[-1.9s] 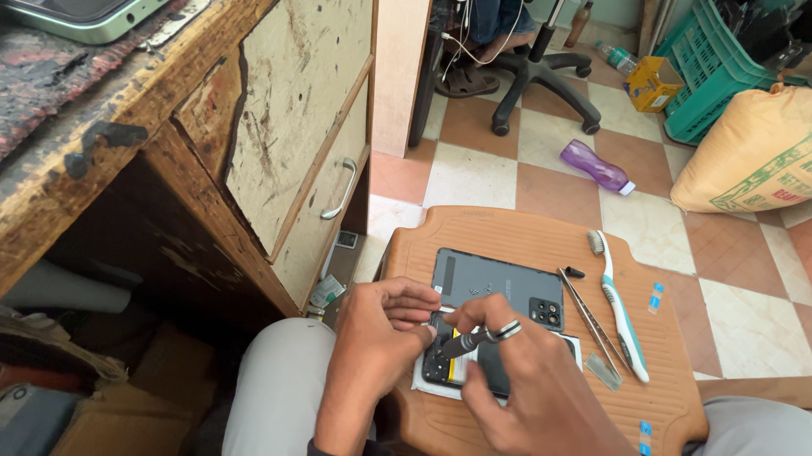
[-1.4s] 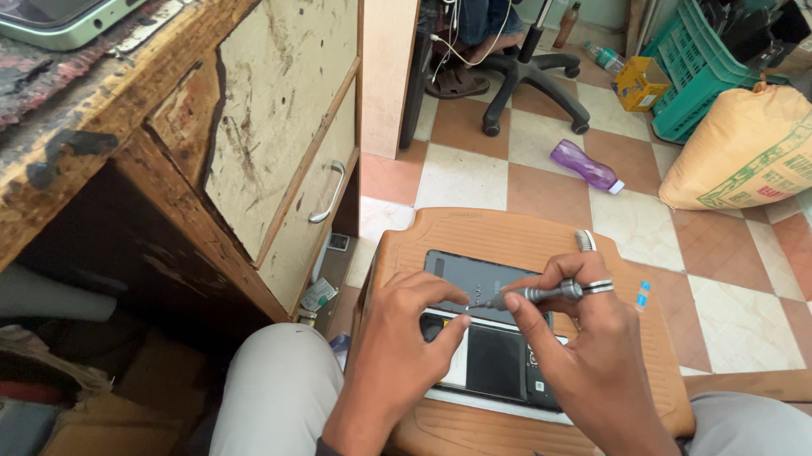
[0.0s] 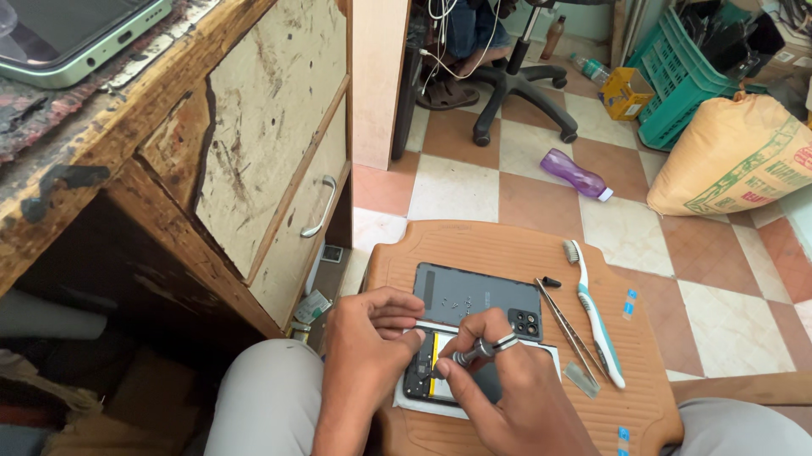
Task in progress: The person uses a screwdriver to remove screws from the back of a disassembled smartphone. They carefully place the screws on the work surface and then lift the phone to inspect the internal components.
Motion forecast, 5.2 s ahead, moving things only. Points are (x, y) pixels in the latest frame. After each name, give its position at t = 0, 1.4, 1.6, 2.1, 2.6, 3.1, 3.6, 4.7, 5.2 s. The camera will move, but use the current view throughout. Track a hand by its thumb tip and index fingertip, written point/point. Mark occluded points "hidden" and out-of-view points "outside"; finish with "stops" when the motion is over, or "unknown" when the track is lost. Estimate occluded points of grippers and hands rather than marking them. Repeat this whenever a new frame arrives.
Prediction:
grey precision screwdriver: (462, 358) (440, 371) (445, 372) (466, 361) (546, 311) (530, 330) (466, 369) (446, 390) (446, 387)
left hand: (417, 335)/(418, 303) (417, 331)/(419, 306) (418, 331)/(419, 308) (417, 317)/(419, 305) (480, 323)/(487, 309) (451, 309)/(460, 284) (419, 330)/(421, 297) (422, 333)/(417, 310) (419, 332)/(414, 308)
right hand: (446, 363)/(466, 346) (446, 389)/(441, 345) (463, 393)/(437, 343) (448, 374)/(473, 347) (530, 312)/(564, 304) (514, 332)/(538, 321) (450, 376)/(471, 362) (428, 395)/(440, 373) (431, 405)/(434, 363)

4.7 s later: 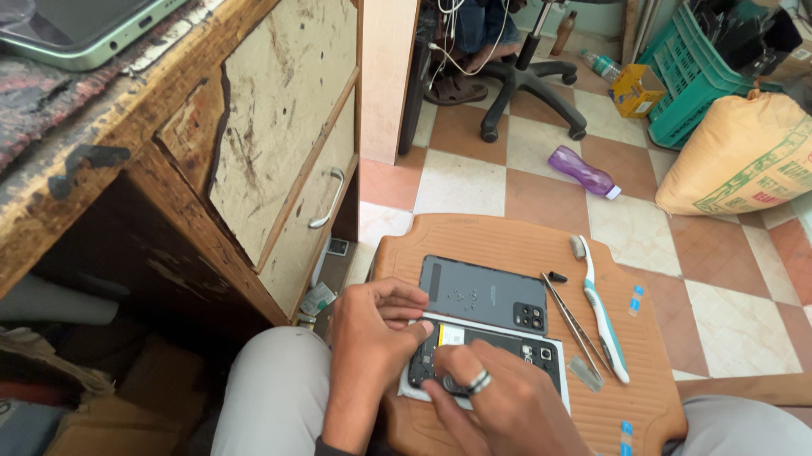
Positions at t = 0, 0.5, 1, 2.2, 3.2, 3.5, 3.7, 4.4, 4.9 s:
grey precision screwdriver: (450, 383) (450, 380) (491, 353) (491, 343) (430, 378) (439, 377) hidden hidden hidden
left hand: (427, 326)/(422, 303) (423, 325)/(419, 301) (418, 312)/(429, 301) (415, 310)/(422, 288) (424, 331)/(425, 305) (426, 331)/(425, 302) (424, 332)/(424, 302) stops
right hand: (432, 387)/(444, 366) (435, 397)/(438, 355) (468, 354)/(489, 337) (476, 344)/(495, 331) (423, 392)/(427, 353) (434, 390)/(437, 360) (439, 392)/(431, 373) (400, 393)/(407, 380) (418, 395)/(434, 388)

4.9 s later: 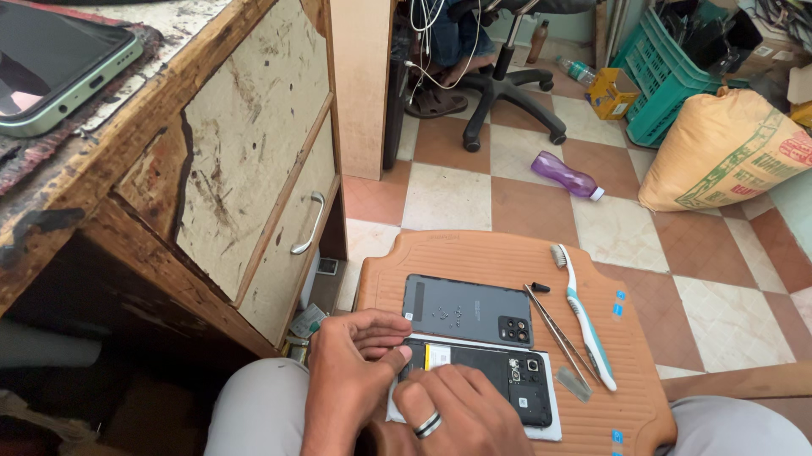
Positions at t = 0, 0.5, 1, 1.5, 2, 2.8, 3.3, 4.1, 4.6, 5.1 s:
grey precision screwdriver: hidden (428, 397) (480, 352) (532, 327) (669, 356) (635, 359) stops
black smartphone without back cover: (476, 381) (472, 381) (466, 379) (478, 381) (455, 386) (451, 386) (452, 389) (436, 395) (368, 361) (458, 372)
thin grey pry tool: (574, 385) (574, 385) (574, 385) (574, 385) (574, 385) (549, 378) (547, 386) (526, 395) (510, 406) (530, 385)
left hand: (404, 353)/(405, 322) (403, 350)/(404, 322) (411, 333)/(418, 317) (459, 338)/(462, 325) (420, 327)/(427, 306) (485, 425)/(455, 344) (498, 436)/(453, 350) (440, 374)/(427, 361) (415, 385)/(402, 334) (502, 414)/(465, 327)
right hand: (403, 415)/(418, 407) (448, 419)/(431, 378) (464, 360)/(491, 342) (506, 334)/(535, 318) (627, 354)/(653, 362) (548, 392)/(552, 379) (545, 398)/(555, 384) (523, 400)/(527, 397) (513, 411)/(506, 397) (539, 387)/(535, 378)

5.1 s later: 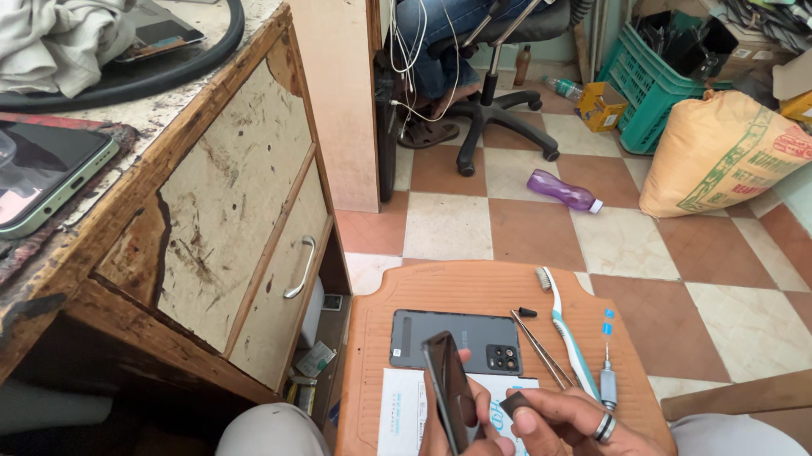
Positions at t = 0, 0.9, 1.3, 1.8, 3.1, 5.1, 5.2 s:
black smartphone without back cover: (450, 395) (490, 417) (492, 419) (494, 418) (469, 392) (409, 380) (409, 378)
left hand: (494, 435)/(456, 349) (507, 397)/(463, 346) (515, 397)/(463, 351) (521, 401)/(463, 349) (500, 422)/(466, 345) (448, 400)/(427, 351) (452, 404)/(429, 354)
right hand: (528, 405)/(525, 396) (527, 398)/(532, 388) (528, 402)/(530, 383) (538, 422)/(528, 387) (566, 393)/(571, 379) (504, 439)/(499, 438) (505, 439)/(499, 439)

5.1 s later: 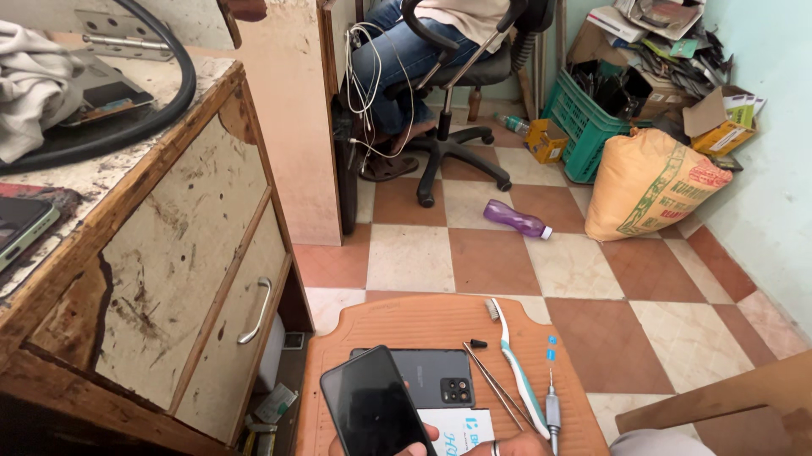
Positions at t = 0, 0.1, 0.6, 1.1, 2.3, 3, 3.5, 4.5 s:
black smartphone without back cover: (377, 413) (377, 411) (392, 417) (373, 417) (378, 427) (379, 427) (378, 427) (361, 425)
black SIM card tray: hidden hidden hidden hidden outside outside outside (428, 368)
left hand: (415, 431)/(395, 382) (420, 435)/(397, 385) (424, 442)/(393, 398) (401, 436)/(394, 388) (401, 439)/(401, 387) (402, 437)/(401, 386) (398, 435)/(400, 390) (382, 423)/(376, 378)

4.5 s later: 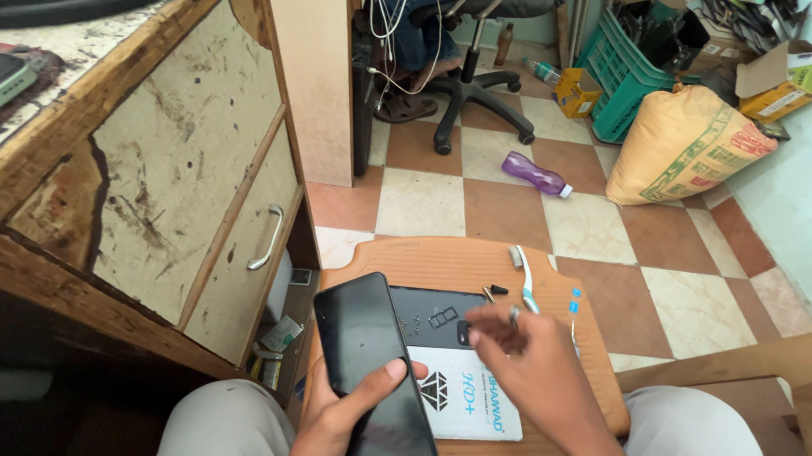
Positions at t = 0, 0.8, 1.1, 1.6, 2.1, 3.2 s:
black smartphone without back cover: (373, 367) (356, 366) (360, 368) (384, 371) (393, 368) (429, 379)
left hand: (396, 367)/(390, 324) (381, 355)/(365, 320) (385, 359)/(363, 317) (416, 385)/(405, 330) (423, 393)/(414, 327) (456, 397)/(435, 346)
right hand: (474, 338)/(470, 323) (432, 421)/(412, 399) (434, 418)/(427, 391) (445, 401)/(448, 357) (456, 403)/(465, 354) (481, 377)/(491, 335)

